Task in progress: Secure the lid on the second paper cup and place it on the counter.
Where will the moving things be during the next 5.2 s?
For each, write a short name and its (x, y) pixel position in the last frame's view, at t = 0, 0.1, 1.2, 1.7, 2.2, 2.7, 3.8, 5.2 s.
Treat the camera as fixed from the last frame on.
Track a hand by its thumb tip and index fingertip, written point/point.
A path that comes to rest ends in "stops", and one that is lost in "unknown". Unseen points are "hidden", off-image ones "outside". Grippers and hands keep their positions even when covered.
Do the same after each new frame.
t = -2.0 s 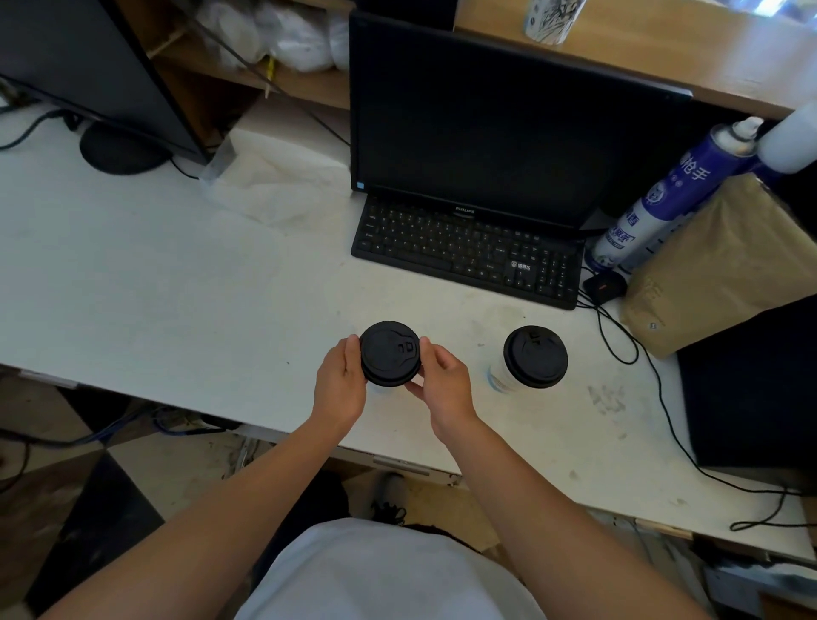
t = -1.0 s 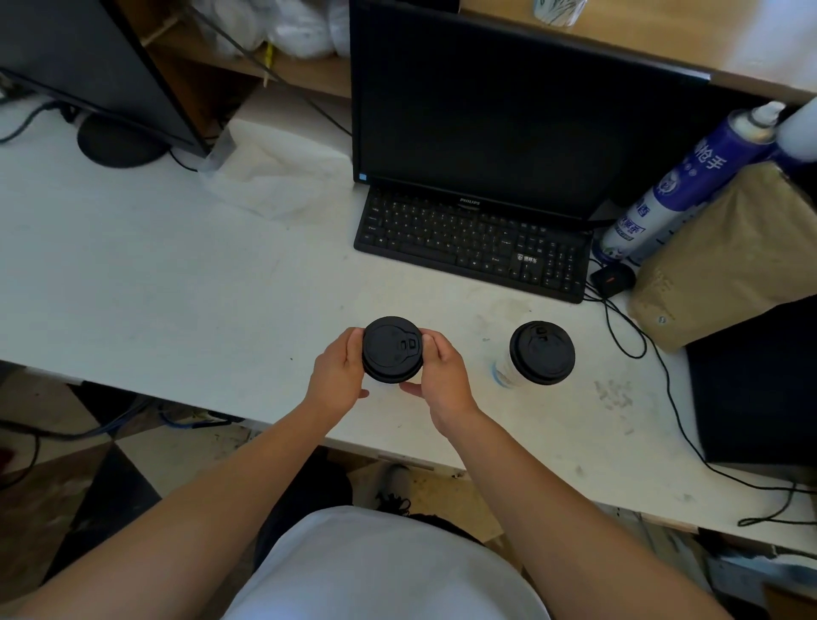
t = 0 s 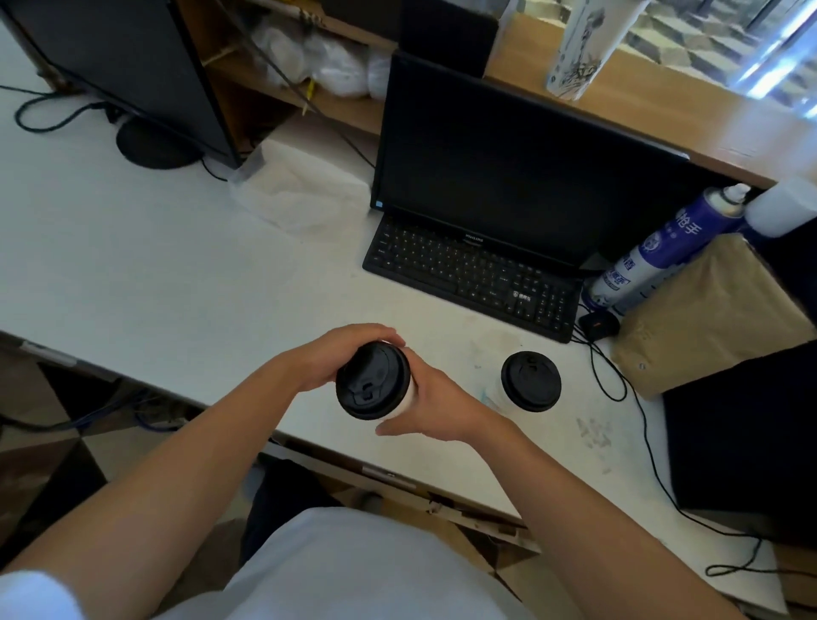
black-lidded white paper cup with ink flower print: (379, 384) (384, 377) (457, 233) (447, 295) (440, 295) (406, 302) (375, 259) (618, 145)
left hand: (393, 328)/(406, 349) (373, 313)/(393, 342) (342, 369)/(308, 337) (343, 368)/(308, 337) (343, 369)/(309, 338) (343, 368)/(307, 336) (344, 305)/(376, 266) (591, 209)/(606, 143)
right hand: (376, 428)/(380, 349) (378, 422)/(387, 352) (460, 265)/(436, 221) (465, 328)/(436, 289) (445, 315)/(425, 281) (412, 343)/(410, 286) (356, 300)/(399, 263) (577, 187)/(621, 131)

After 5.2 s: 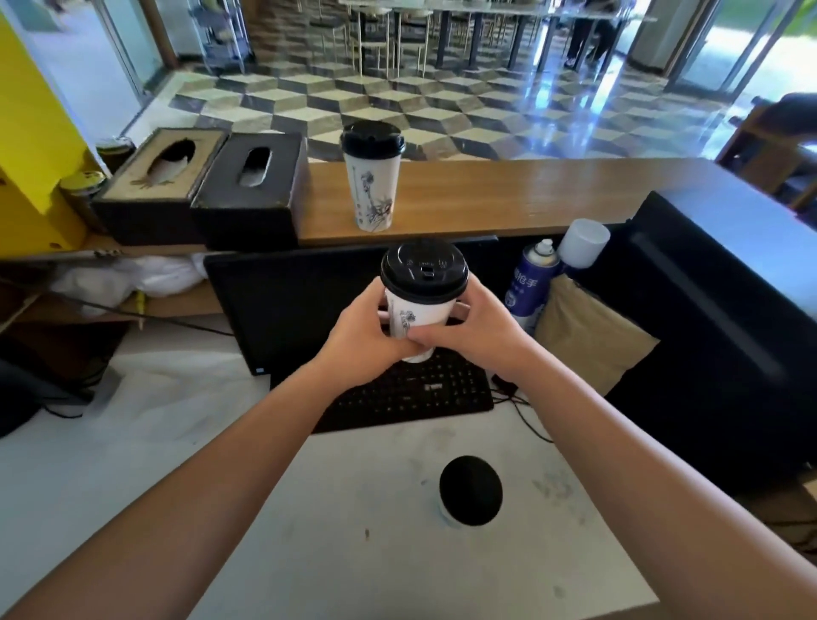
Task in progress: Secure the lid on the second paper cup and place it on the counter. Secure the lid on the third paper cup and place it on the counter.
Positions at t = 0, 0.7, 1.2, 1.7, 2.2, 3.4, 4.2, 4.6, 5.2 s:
black-lidded white paper cup with ink flower print: (420, 302) (462, 178) (462, 173) (460, 174) (461, 201) stops
black-lidded white paper cup with blue base: (467, 493) (467, 493) (467, 493) (467, 493) (467, 493) (464, 485) (459, 531) (452, 477) (429, 513)
left hand: (432, 345)/(418, 282) (473, 213)/(450, 172) (473, 204)/(454, 173) (465, 208)/(432, 170) (471, 282)/(468, 244) (460, 555)/(407, 488) (497, 548)/(488, 516) (492, 530)/(453, 466) (470, 554)/(459, 498)
right hand: (411, 333)/(424, 271) (456, 200)/(464, 162) (459, 196)/(464, 166) (454, 201)/(467, 172) (479, 270)/(489, 240) (462, 505)/(490, 446) (466, 472)/(499, 500) (450, 448)/(474, 470) (442, 476)/(436, 467)

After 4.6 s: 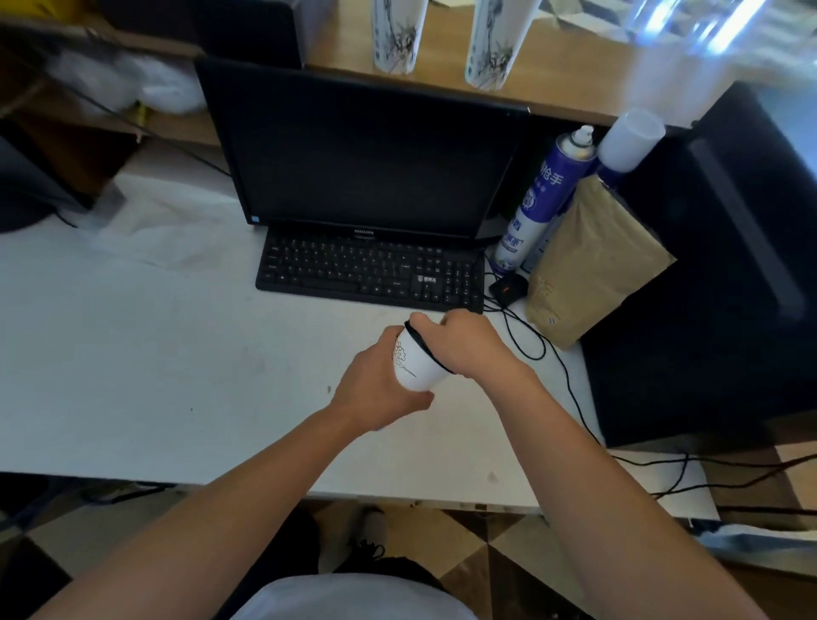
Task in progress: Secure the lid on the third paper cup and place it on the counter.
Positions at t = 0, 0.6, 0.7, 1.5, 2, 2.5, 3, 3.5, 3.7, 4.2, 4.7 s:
black-lidded white paper cup with blue base: (419, 359) (386, 381) (390, 381) (396, 370) (381, 356) (358, 365) (350, 368) (366, 369) (374, 392) stops
left hand: (435, 397)/(415, 336) (405, 405)/(411, 363) (413, 406)/(415, 356) (411, 401)/(405, 334) (401, 386)/(367, 327) (389, 401)/(348, 338) (380, 404)/(337, 339) (380, 403)/(356, 351) (358, 421)/(371, 372) (334, 375)/(354, 373) (328, 366)/(354, 363)
right hand: (414, 314)/(434, 344) (394, 328)/(393, 325) (400, 332)/(393, 315) (401, 364)/(391, 316) (375, 355)/(387, 322) (356, 388)/(362, 333) (344, 394)/(353, 328) (381, 370)/(374, 351) (402, 370)/(375, 373) stops

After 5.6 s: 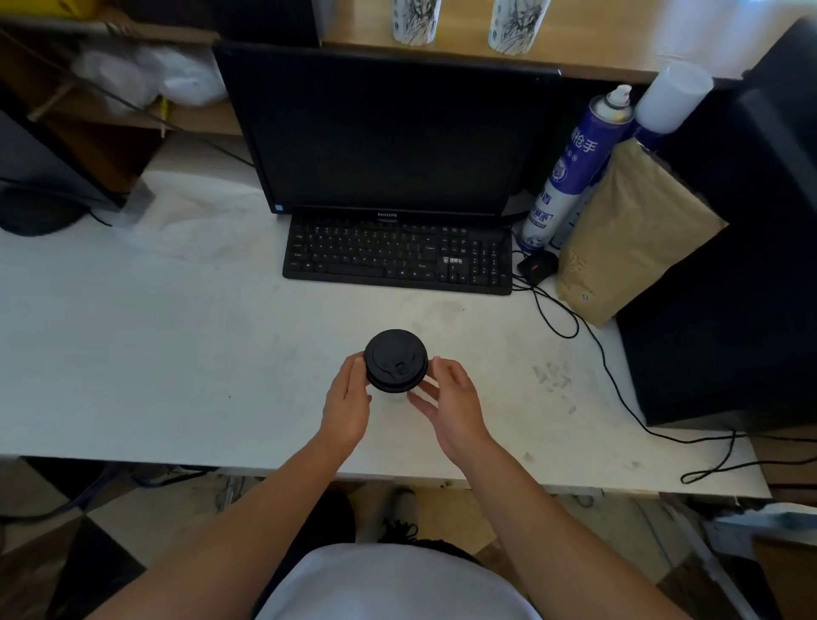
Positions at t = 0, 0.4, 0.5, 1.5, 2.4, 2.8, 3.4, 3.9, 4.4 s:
black-lidded white paper cup with blue base: (396, 364) (393, 369) (392, 367) (389, 357) (381, 353) (403, 360) (412, 341) (428, 275) (416, 260)
left hand: (357, 357)/(377, 352) (351, 349)/(367, 360) (353, 349)/(365, 360) (353, 340)/(359, 371) (342, 321)/(373, 347) (358, 326)/(387, 340) (354, 380)/(308, 352) stops
right hand: (433, 361)/(422, 367) (424, 356)/(406, 352) (422, 351)/(404, 351) (421, 341)/(398, 341) (398, 330)/(391, 322) (394, 384)/(411, 323) (430, 374)/(415, 320) (449, 296)/(405, 255) (417, 289)/(381, 258)

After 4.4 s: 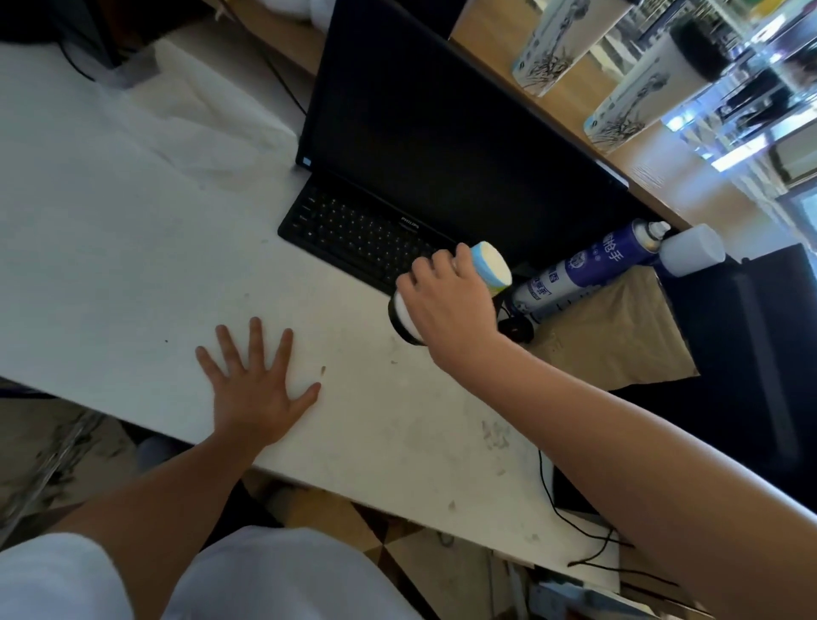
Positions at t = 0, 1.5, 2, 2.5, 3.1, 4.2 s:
black-lidded white paper cup with blue base: (449, 293) (473, 345) (447, 343) (481, 303) (710, 210) (727, 153)
left hand: (316, 382)/(280, 332) (386, 399)/(375, 320) (431, 383)/(454, 320) (450, 334)/(486, 284) (707, 244)/(709, 193) (712, 172)/(727, 139)
right hand: (439, 321)/(415, 275) (427, 354)/(495, 322) (430, 365)/(474, 324) (468, 333)/(516, 293) (694, 242)/(733, 205) (709, 173)/(737, 156)

